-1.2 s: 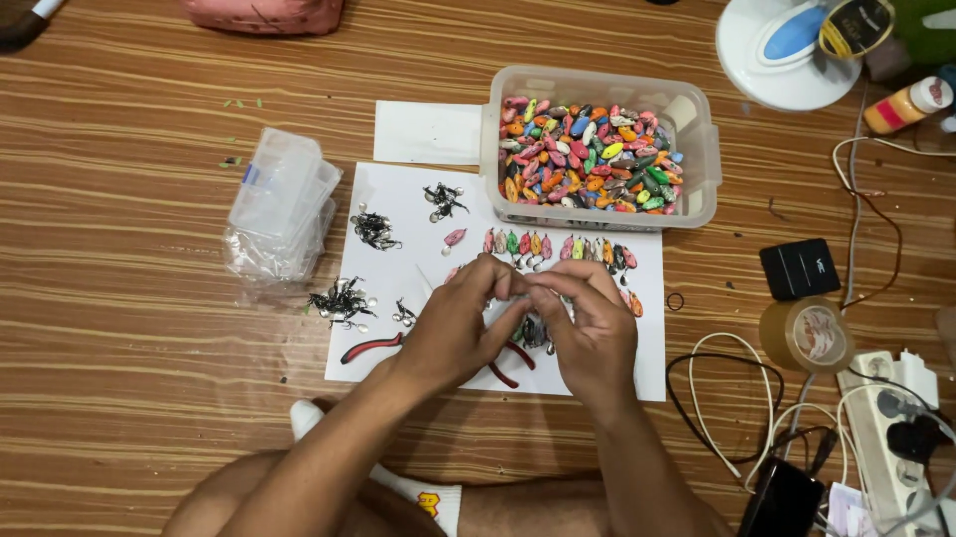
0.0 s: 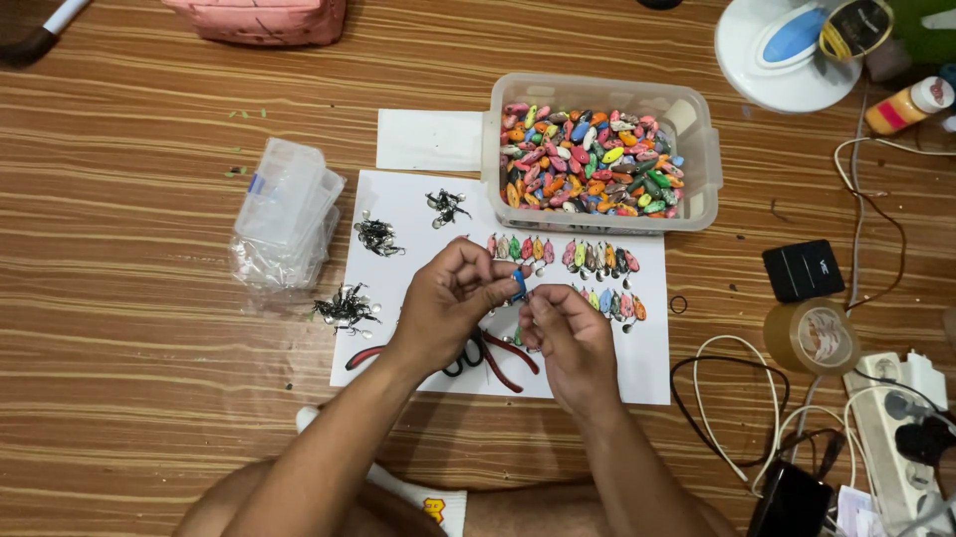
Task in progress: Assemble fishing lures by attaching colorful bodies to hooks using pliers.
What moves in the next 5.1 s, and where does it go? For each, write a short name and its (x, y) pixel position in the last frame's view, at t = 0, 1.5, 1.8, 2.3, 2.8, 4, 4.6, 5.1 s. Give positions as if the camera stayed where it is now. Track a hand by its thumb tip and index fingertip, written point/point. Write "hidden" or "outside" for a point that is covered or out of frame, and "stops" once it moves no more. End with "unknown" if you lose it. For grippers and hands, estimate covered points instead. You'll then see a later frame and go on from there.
blue fishing lure: (518, 285) (532, 303) (530, 307) (531, 310) (530, 313) (516, 294) (492, 279) (479, 277)
red-handled needle-nose pliers: (502, 352) (502, 352) (502, 352) (502, 352) (502, 352) (502, 352) (502, 352) (481, 355)
left hand: (511, 282)/(486, 274) (512, 308)/(531, 296) (513, 312)/(529, 297) (512, 318)/(528, 300) (506, 311)/(525, 294) (516, 331)/(515, 270) (502, 301)/(503, 258) (487, 292)/(489, 256)
right hand: (539, 301)/(527, 300) (557, 324)/(567, 307) (548, 334)/(566, 317) (553, 334)/(564, 315) (531, 346)/(558, 330) (524, 321)/(547, 301) (510, 368)/(512, 346) (493, 374)/(509, 342)

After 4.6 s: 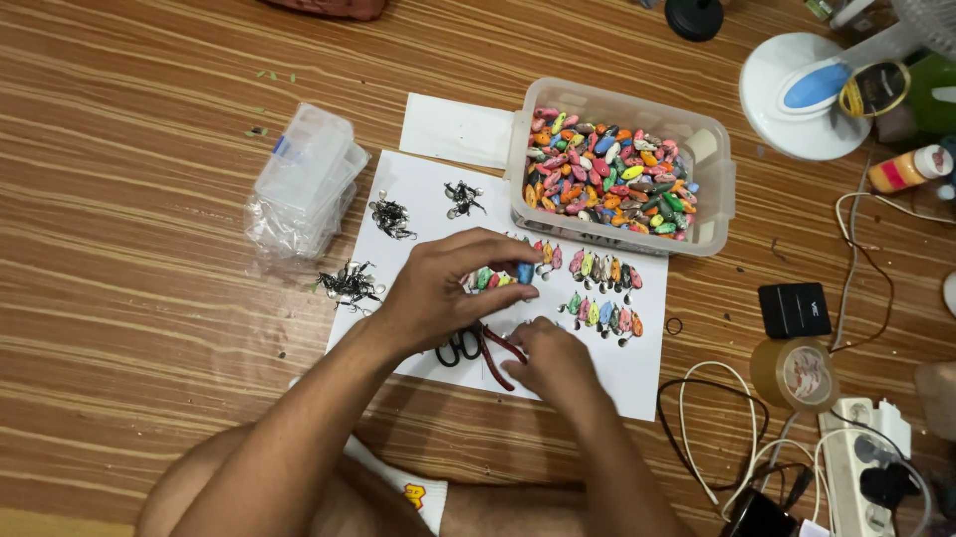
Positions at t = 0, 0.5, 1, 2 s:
blue fishing lure: (526, 273) (514, 269) (524, 284) (535, 307)
red-handled needle-nose pliers: (494, 348) (487, 350) (535, 358) (601, 342)
left hand: (531, 296)/(541, 253) (518, 285)/(527, 250) (530, 303)/(538, 269) (533, 334)/(536, 309)
right hand: (512, 365)/(516, 344) (490, 370)/(511, 341) (540, 369)/(559, 366) (600, 362)/(586, 332)

